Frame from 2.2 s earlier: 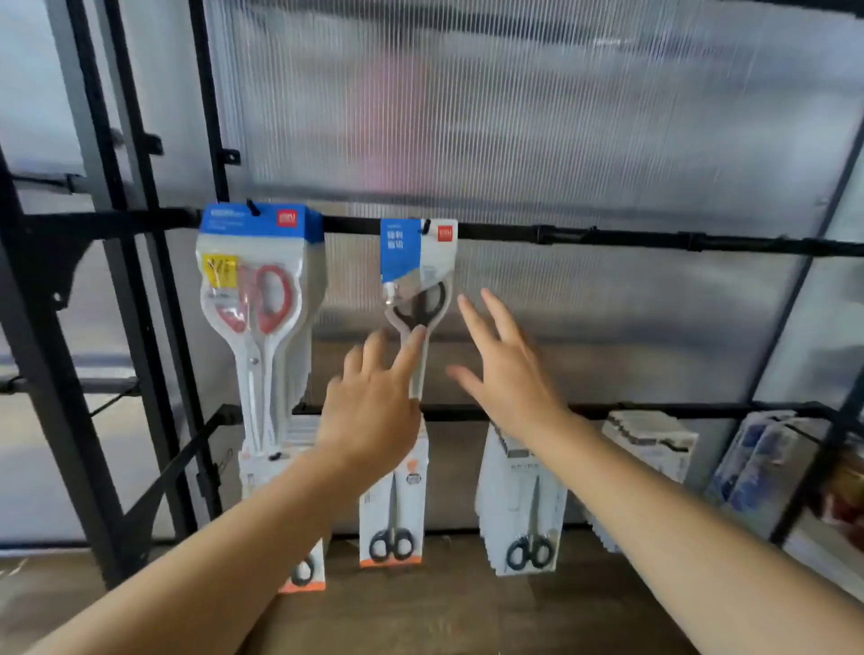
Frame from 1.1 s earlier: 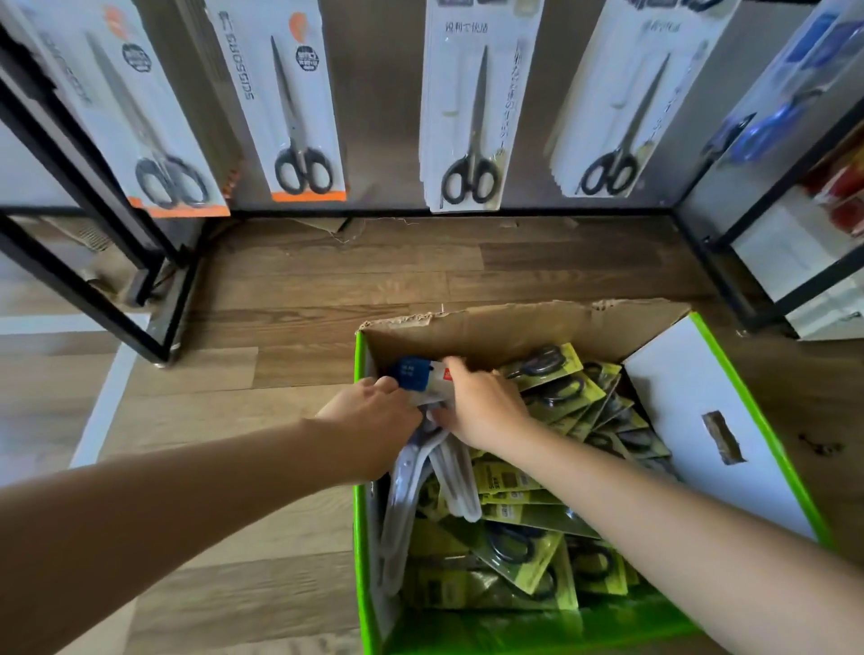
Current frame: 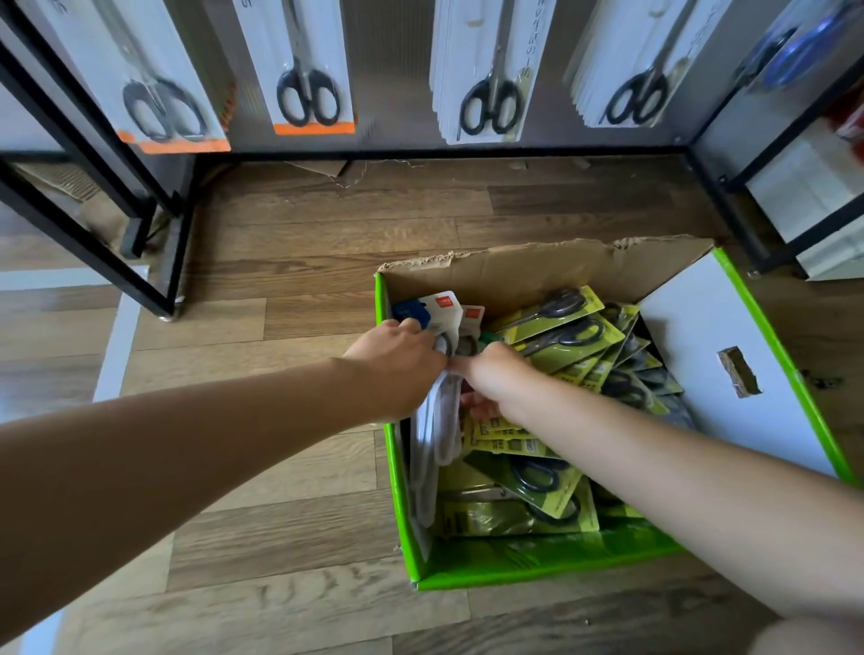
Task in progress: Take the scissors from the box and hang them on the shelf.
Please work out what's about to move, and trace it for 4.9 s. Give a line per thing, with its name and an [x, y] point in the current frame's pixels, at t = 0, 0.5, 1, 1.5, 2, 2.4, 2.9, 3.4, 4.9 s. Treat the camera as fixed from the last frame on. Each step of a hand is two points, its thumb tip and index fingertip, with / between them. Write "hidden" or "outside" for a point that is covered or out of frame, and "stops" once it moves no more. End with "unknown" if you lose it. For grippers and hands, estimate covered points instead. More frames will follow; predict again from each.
blue-and-white scissors pack: [435, 392] [433, 389] [449, 381] [547, 358] [571, 345] [593, 275] [595, 220] [563, 191] hidden
blue-and-white scissors pack: hidden hidden hidden hidden hidden hidden [566, 113] [487, 156] hidden
blue-and-white scissors pack: hidden hidden hidden [496, 351] [513, 322] [513, 268] [501, 225] [441, 143] hidden
blue-and-white scissors pack: hidden hidden hidden hidden hidden [498, 186] [488, 100] [418, 10] hidden
left hand: [430, 364]/[441, 349] [437, 361]/[445, 353] [431, 354]/[439, 354] [490, 375]/[497, 378] [538, 327]/[540, 325] [564, 269]/[588, 259] [551, 247]/[567, 217] [498, 104]/[541, 108] unknown
right hand: [437, 361]/[455, 371] [428, 356]/[445, 366] [428, 357]/[449, 358] [525, 345]/[519, 336] [550, 319]/[542, 304] [569, 247]/[560, 231] [582, 196]/[601, 162] [534, 162]/[534, 112] unknown

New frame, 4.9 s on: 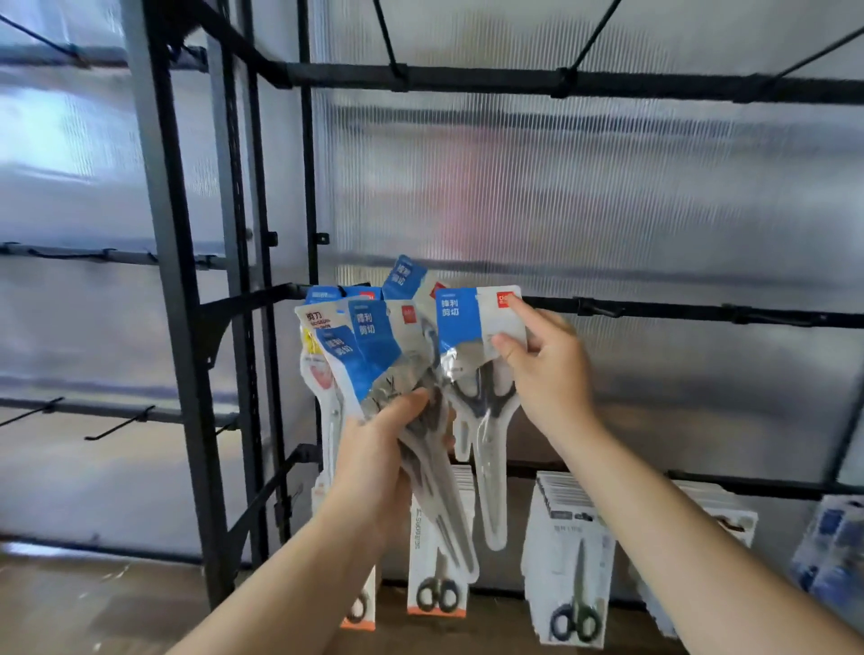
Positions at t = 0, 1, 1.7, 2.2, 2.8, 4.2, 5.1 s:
blue-and-white scissors pack: [483, 394] [479, 377] hidden hidden hidden hidden hidden
blue-and-white scissors pack: [413, 405] [418, 404] [450, 414] [475, 393] [479, 391] hidden hidden
blue-and-white scissors pack: [412, 297] [400, 282] [426, 285] [412, 352] [403, 347] [475, 388] [486, 377]
blue-and-white scissors pack: [375, 398] [372, 384] [387, 395] [379, 395] [357, 384] [401, 404] [448, 423]
blue-and-white scissors pack: [324, 331] [319, 319] [339, 322] [334, 321] [303, 311] [358, 320] [410, 321]
left hand: [425, 397]/[437, 386] [420, 384]/[425, 359] [427, 379]/[442, 358] [425, 398]/[430, 387] [407, 386]/[410, 367] [435, 405]/[426, 387] [469, 409]/[466, 390]
right hand: [497, 335]/[510, 292] [483, 337]/[499, 300] [443, 344]/[450, 335] [492, 315]/[498, 308] [502, 309]/[507, 343] [516, 311]/[512, 343] [492, 322]/[483, 346]

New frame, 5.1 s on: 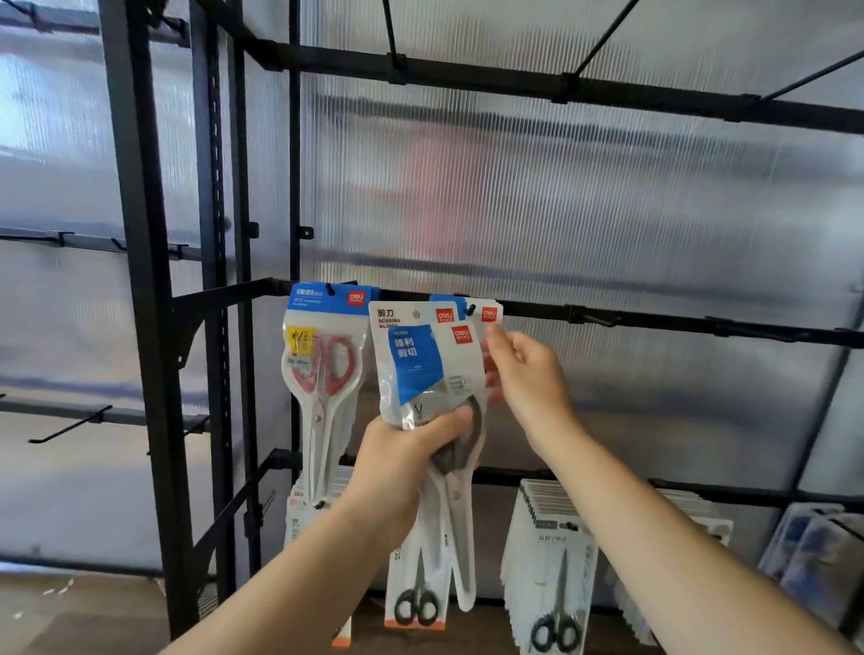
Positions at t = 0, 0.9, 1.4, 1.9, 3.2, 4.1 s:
blue-and-white scissors pack: [441, 432] [472, 395] [469, 387] [470, 379] hidden hidden
blue-and-white scissors pack: [405, 324] [391, 404] [412, 405] [437, 393] [465, 397] [448, 472]
left hand: [465, 418]/[461, 397] [413, 381]/[424, 393] [371, 364]/[445, 383] [435, 379]/[441, 382] [464, 366]/[452, 316] outside
right hand: [489, 327]/[478, 351] [506, 306]/[497, 328] [490, 308]/[494, 328] [467, 324]/[451, 344] [476, 339]/[493, 311] outside

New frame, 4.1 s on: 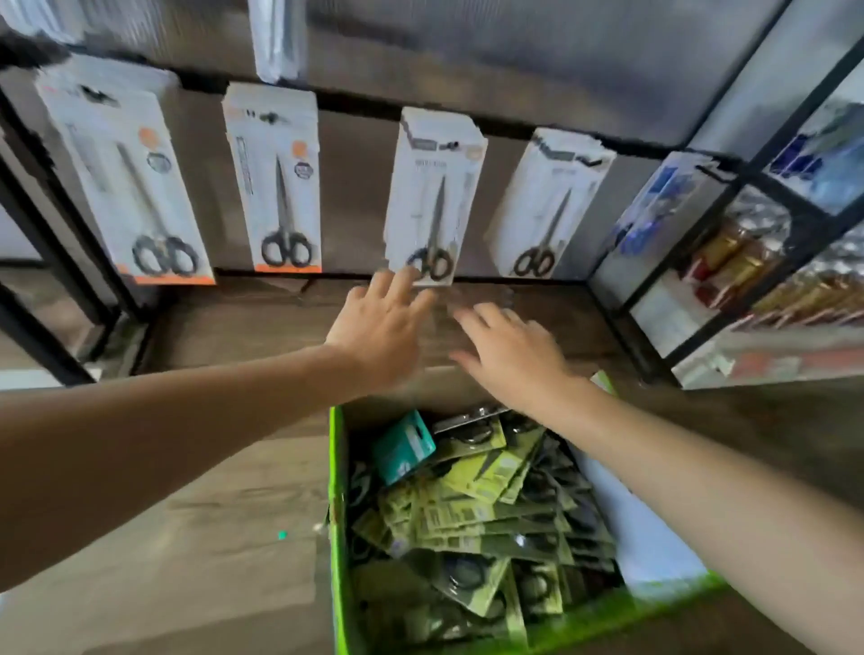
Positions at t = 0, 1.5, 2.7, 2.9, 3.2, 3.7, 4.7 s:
yellow-green scissors pack: hidden [468, 435] [496, 449] [505, 451] [533, 430] [536, 445] [492, 453]
bunch of yellow-green scissors packs: hidden [531, 502] [531, 502] [531, 502] [531, 502] [566, 501] [531, 490]
left hand: [414, 331]/[430, 281] [400, 446]/[425, 436] [451, 472]/[465, 431] [472, 482]/[483, 438] [471, 489]/[486, 465] [478, 485]/[487, 467] [442, 490]/[470, 459]
right hand: [449, 349]/[453, 302] [493, 454]/[474, 425] [502, 451]/[507, 442] [515, 451]/[528, 445] [551, 433]/[555, 433] [551, 446]/[552, 440] [497, 441]/[516, 443]

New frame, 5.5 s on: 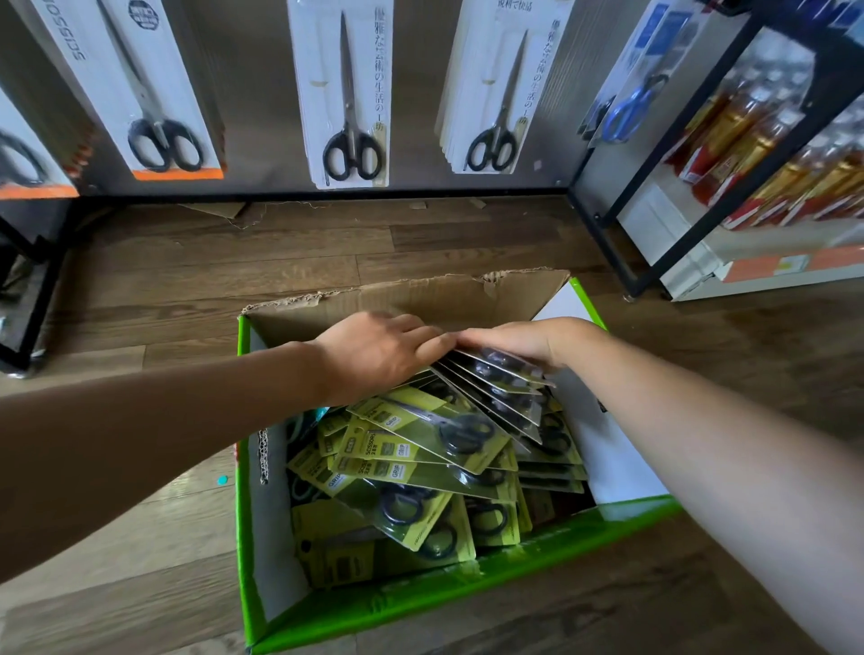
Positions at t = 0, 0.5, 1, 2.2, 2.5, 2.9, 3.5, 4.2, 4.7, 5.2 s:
yellow-green scissors pack: [497, 365] [489, 340] [511, 264] outside outside outside outside outside outside outside
bunch of yellow-green scissors packs: [479, 392] [457, 376] [436, 255] hidden hidden hidden hidden hidden hidden hidden
left hand: [404, 354]/[449, 330] [404, 296]/[439, 277] [418, 224]/[419, 221] outside outside unknown
right hand: [443, 332]/[459, 379] [449, 296]/[437, 346] [496, 231]/[476, 260] outside outside unknown

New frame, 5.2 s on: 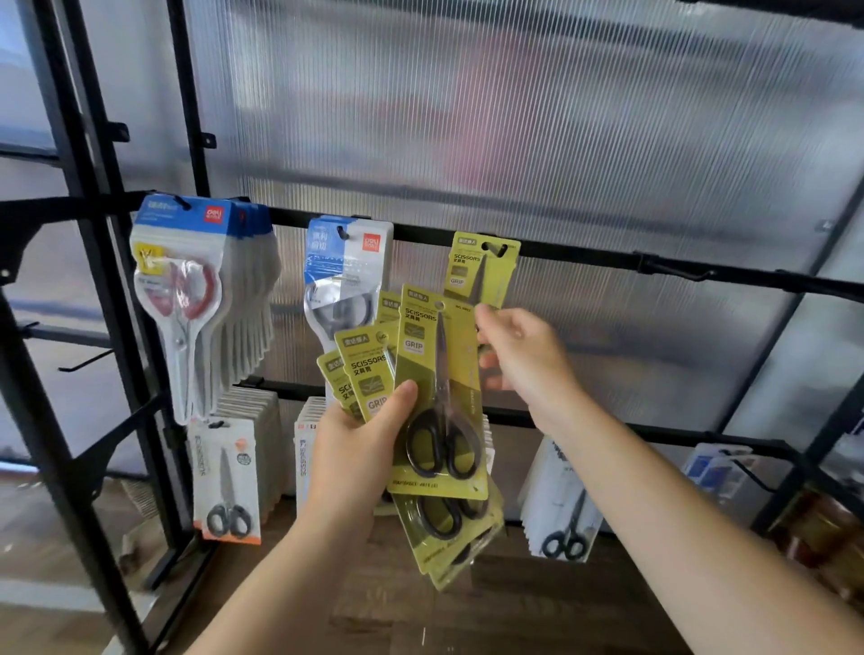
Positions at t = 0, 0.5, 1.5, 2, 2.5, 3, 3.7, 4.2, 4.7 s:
yellow-green scissors pack: [440, 392] [458, 389] [490, 322] [480, 304] [461, 300] [461, 300] hidden hidden hidden
yellow-green scissors pack: [375, 385] [399, 441] [412, 420] [424, 428] [438, 412] [507, 333] [485, 313] [477, 290] [477, 290]
yellow-green scissors pack: [336, 382] [345, 379] [335, 365] [350, 370] [354, 364] [408, 419] [423, 422] [416, 418] [460, 378]
bunch of yellow-green scissors packs: [445, 527] [451, 564] [418, 322] [432, 328] [414, 306] [411, 331] [432, 331] [409, 332] [414, 417]
left hand: [414, 383]/[416, 386] [396, 366]/[411, 390] [382, 354]/[399, 390] [394, 358]/[409, 392] [382, 351]/[415, 371] [385, 354]/[399, 381] [399, 353]/[414, 370] [381, 346]/[396, 359] [391, 363]/[397, 387]
right hand: [476, 305]/[474, 319] [460, 343]/[472, 328] [504, 291]/[507, 286] [506, 295]/[522, 296] [406, 368]/[434, 345] [492, 296]/[507, 284] [482, 291]/[528, 279] [384, 388]/[410, 312] [439, 336]/[452, 316]

